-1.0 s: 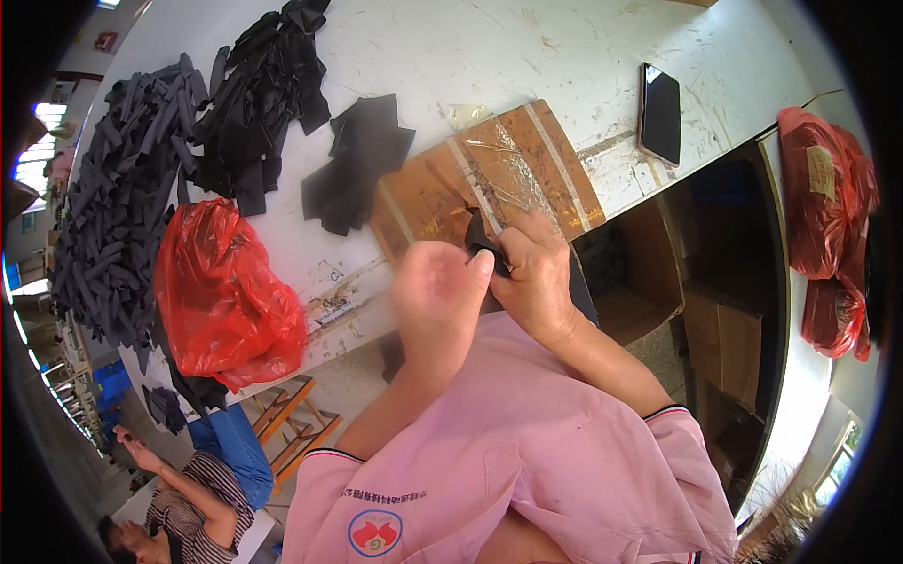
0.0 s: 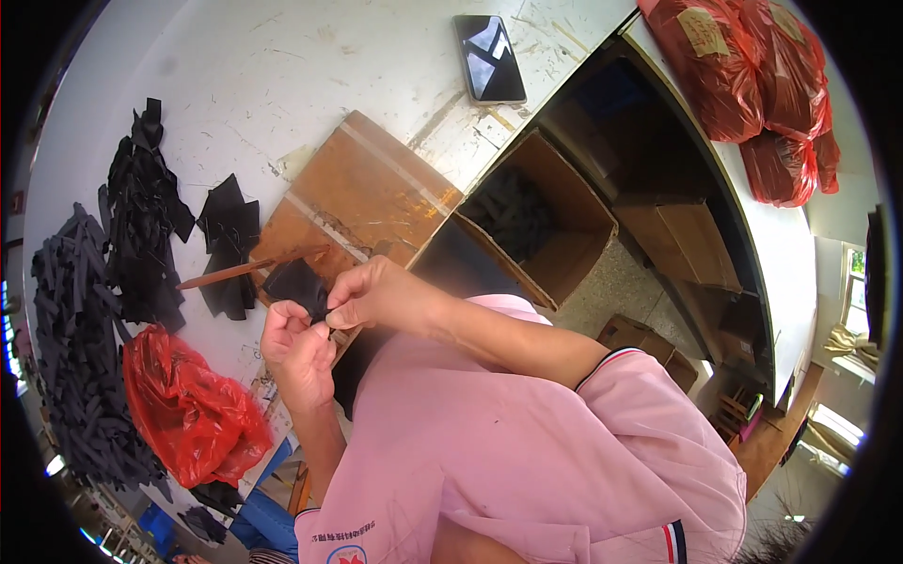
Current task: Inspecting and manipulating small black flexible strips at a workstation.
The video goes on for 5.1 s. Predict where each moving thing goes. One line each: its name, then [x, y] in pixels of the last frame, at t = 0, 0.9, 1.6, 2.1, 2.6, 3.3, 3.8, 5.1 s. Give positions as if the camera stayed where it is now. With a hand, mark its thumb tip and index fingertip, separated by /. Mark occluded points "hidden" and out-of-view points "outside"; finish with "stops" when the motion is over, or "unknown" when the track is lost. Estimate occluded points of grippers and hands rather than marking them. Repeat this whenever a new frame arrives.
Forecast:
small black fabric strip: [298, 288] [293, 310] [245, 269] [268, 280] [264, 257] [286, 238] [240, 273] hidden
left hand: [319, 331]/[300, 310] [291, 320]/[282, 317] [224, 272]/[230, 223] [239, 290]/[228, 235] [234, 269]/[222, 243] [299, 252]/[282, 247] [187, 303]/[193, 285] [223, 388]/[221, 377]
right hand: [333, 316]/[334, 313] [300, 317]/[305, 306] [238, 229]/[267, 251] [247, 238]/[276, 254] [262, 230]/[291, 238] [296, 271]/[318, 254] [282, 268]/[307, 249] [267, 377]/[252, 341]

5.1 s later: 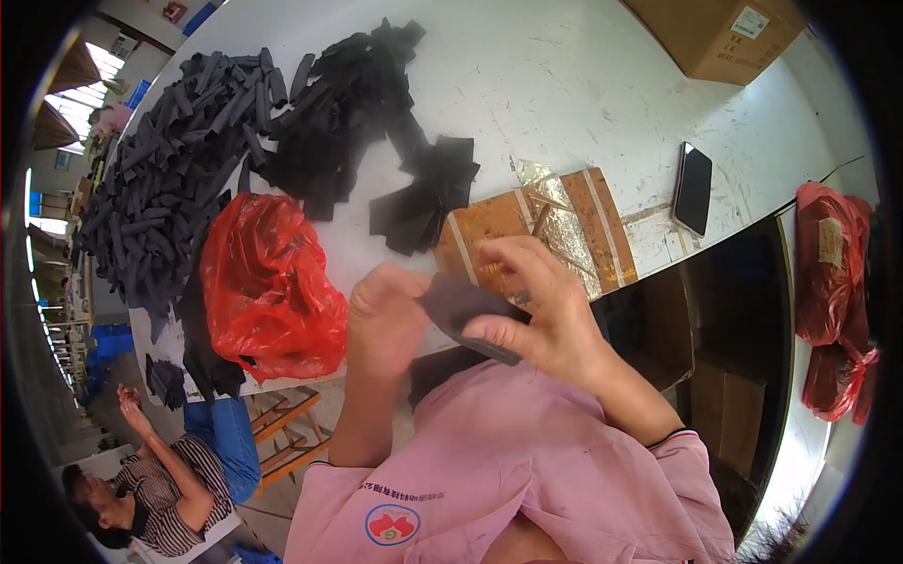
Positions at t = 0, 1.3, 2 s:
small black fabric strip: [470, 314] [510, 254] [506, 266]
left hand: [414, 299]/[410, 289] [487, 296]/[486, 293] [474, 282]/[470, 259]
right hand: [479, 317]/[485, 282] [507, 300]/[512, 287] [505, 271]/[501, 286]

